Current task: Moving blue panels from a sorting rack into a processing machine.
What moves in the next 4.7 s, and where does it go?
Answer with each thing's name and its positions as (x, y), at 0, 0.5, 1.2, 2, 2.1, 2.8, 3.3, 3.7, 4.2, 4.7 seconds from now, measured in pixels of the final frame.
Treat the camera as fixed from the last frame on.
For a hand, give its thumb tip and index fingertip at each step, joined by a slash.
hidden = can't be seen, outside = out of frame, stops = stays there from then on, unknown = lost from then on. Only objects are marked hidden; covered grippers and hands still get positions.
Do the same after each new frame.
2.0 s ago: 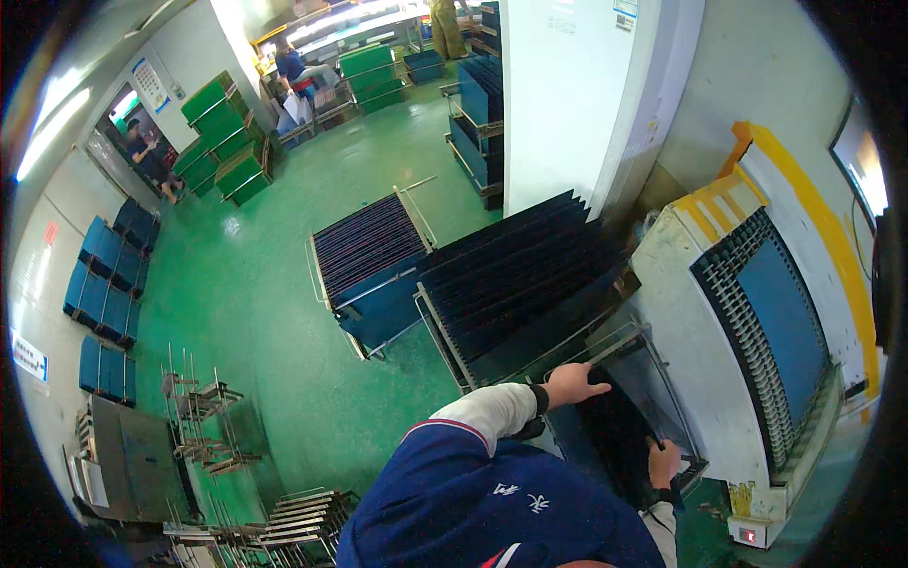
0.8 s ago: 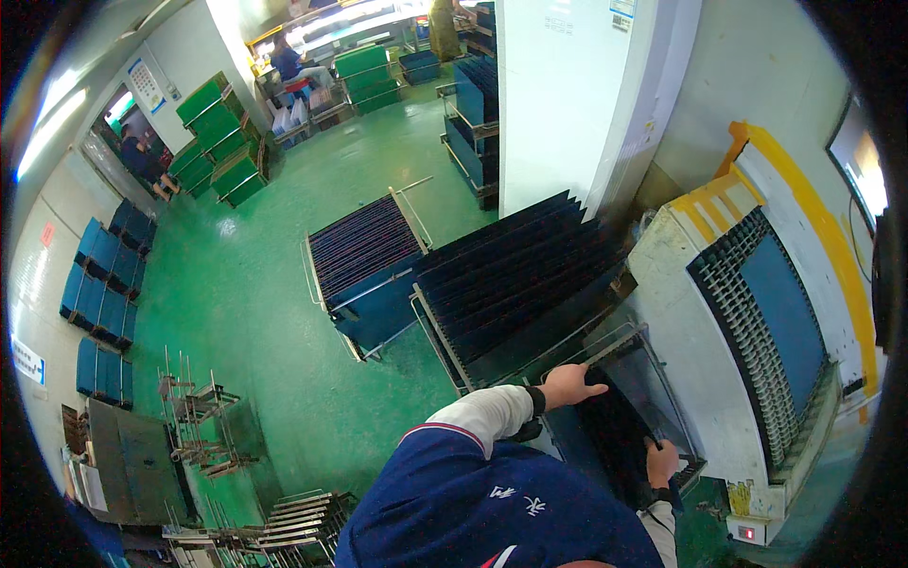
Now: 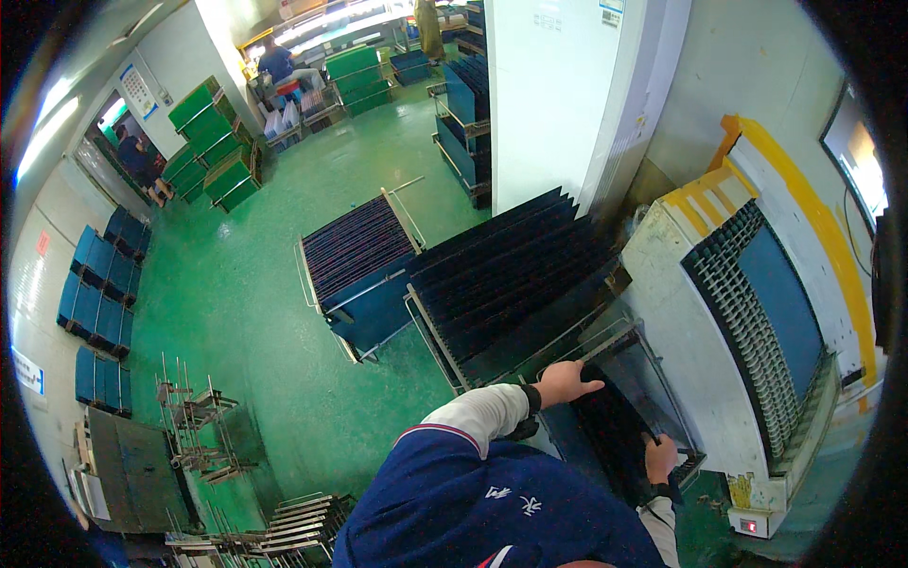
blue panel: hidden hidden hidden hidden hidden (633, 420) (630, 425) (626, 423) (655, 423) (774, 365)
left hand: (601, 386)/(577, 370) (601, 386)/(577, 370) (602, 386)/(577, 373) (601, 386)/(576, 373) (601, 387)/(577, 371) (602, 411)/(604, 390) (600, 410)/(598, 390) (606, 409)/(603, 389) (610, 405)/(598, 391) (603, 405)/(594, 391)
right hand: (646, 438)/(655, 444) (647, 439)/(657, 443) (649, 436)/(657, 444) (648, 435)/(657, 446) (649, 434)/(658, 445) (647, 436)/(656, 445) (643, 439)/(651, 441) (650, 443)/(653, 439) (712, 432)/(726, 430) (750, 429)/(757, 421)

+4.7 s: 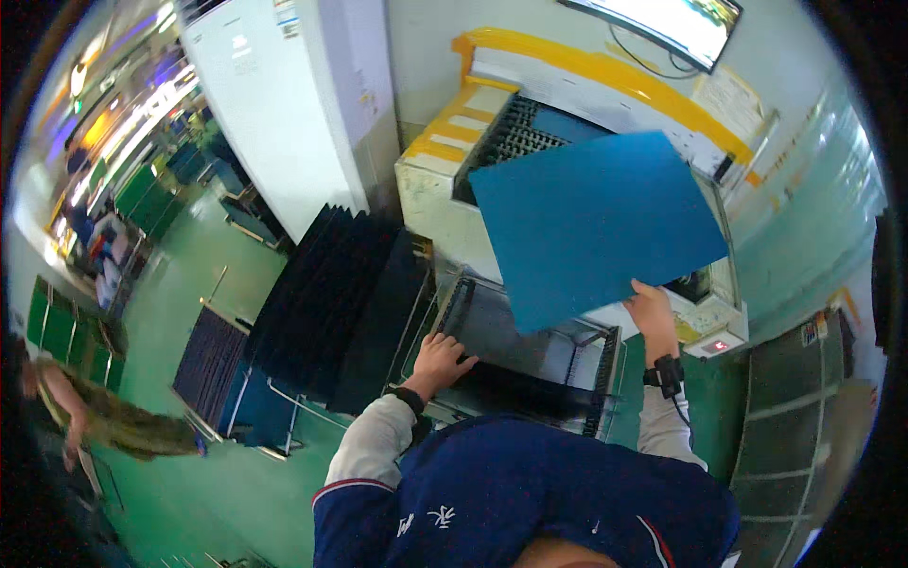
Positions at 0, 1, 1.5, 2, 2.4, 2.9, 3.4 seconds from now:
blue panel: (596, 224) (595, 188) (579, 183) (568, 188) stops
right hand: (636, 283)/(637, 272) (593, 233)/(598, 222) (591, 234)/(599, 217) (545, 316)/(544, 306) (529, 366)/(540, 370) (534, 351)/(552, 357) (543, 343)/(567, 354)

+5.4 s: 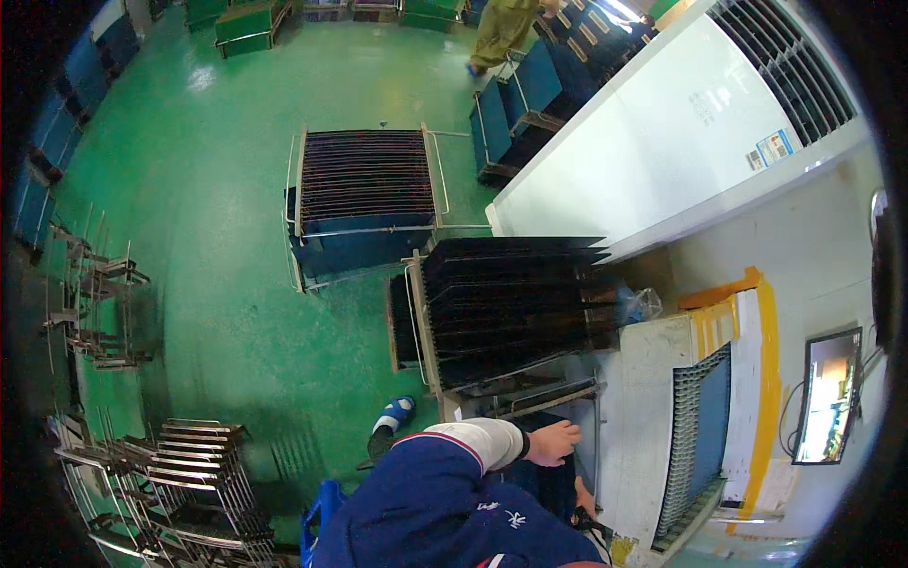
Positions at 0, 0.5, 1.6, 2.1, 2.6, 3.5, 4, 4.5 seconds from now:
blue panel: hidden hidden (566, 476) (566, 476) (565, 482) (568, 493) (696, 488) (694, 473)
left hand: (560, 464)/(562, 454) (559, 461)/(571, 449) (548, 451)/(566, 438) (546, 450)/(565, 436) stops
right hand: (571, 483)/(574, 484) (562, 492)/(566, 483) (556, 483)/(553, 485) (563, 478)/(557, 485) (560, 480)/(555, 483) (555, 484)/(554, 484) (658, 517)/(656, 513) (652, 485)/(651, 484)

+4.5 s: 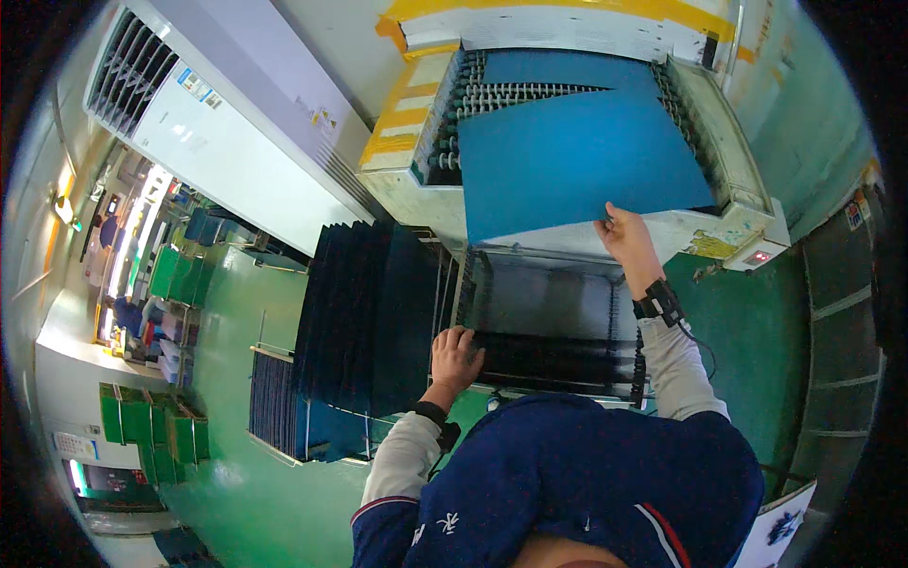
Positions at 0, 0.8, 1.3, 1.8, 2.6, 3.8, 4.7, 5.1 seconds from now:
blue panel: (579, 159) (540, 131) stops
right hand: (608, 204)/(610, 204) (596, 183)/(580, 191) (552, 277)/(558, 286) (562, 332)/(569, 328) (575, 325)/(572, 318) stops

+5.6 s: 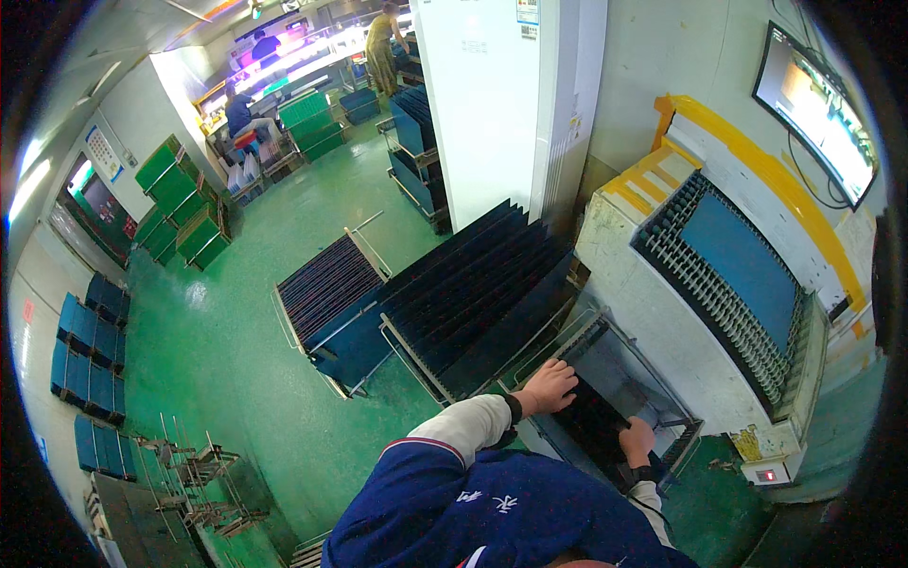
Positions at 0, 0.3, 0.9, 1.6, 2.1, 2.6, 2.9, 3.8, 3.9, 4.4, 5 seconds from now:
blue panel: hidden hidden hidden hidden (604, 405) (601, 407) (604, 404) (738, 325) (737, 324) (739, 311) (740, 307)
right hand: (626, 428)/(626, 423) (624, 428)/(627, 423) (626, 429)/(628, 423) (626, 429)/(628, 422) (623, 427)/(627, 423) (619, 432)/(624, 425) (624, 425)/(629, 421) (725, 385)/(726, 384) (722, 377)/(720, 378) (712, 352)/(705, 358) (712, 345)/(697, 348)

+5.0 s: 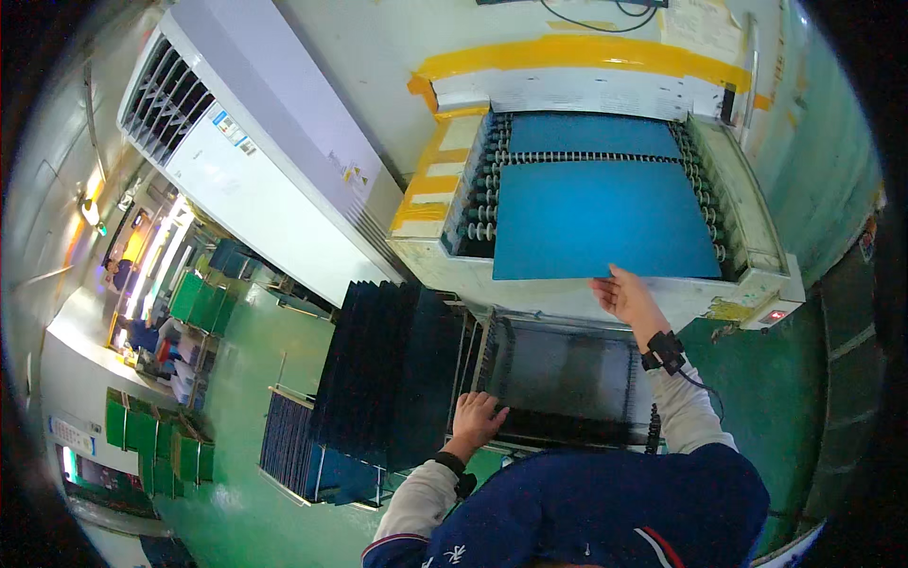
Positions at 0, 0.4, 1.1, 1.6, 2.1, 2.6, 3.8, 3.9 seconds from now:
blue panel: (602, 219) (594, 215) (579, 211) stops
left hand: (507, 409)/(495, 404) (507, 409)/(497, 403) (516, 405)/(506, 399) (515, 410)/(508, 390) (516, 413)/(510, 390) (513, 415)/(503, 396) (516, 410)/(509, 399) (518, 409)/(510, 399)
right hand: (612, 264)/(599, 278) (610, 258)/(596, 270) (575, 391)/(588, 389) (584, 408)/(589, 396) (595, 398)/(603, 387) (588, 390)/(600, 385) (588, 381)/(598, 376) (582, 387)/(600, 388)

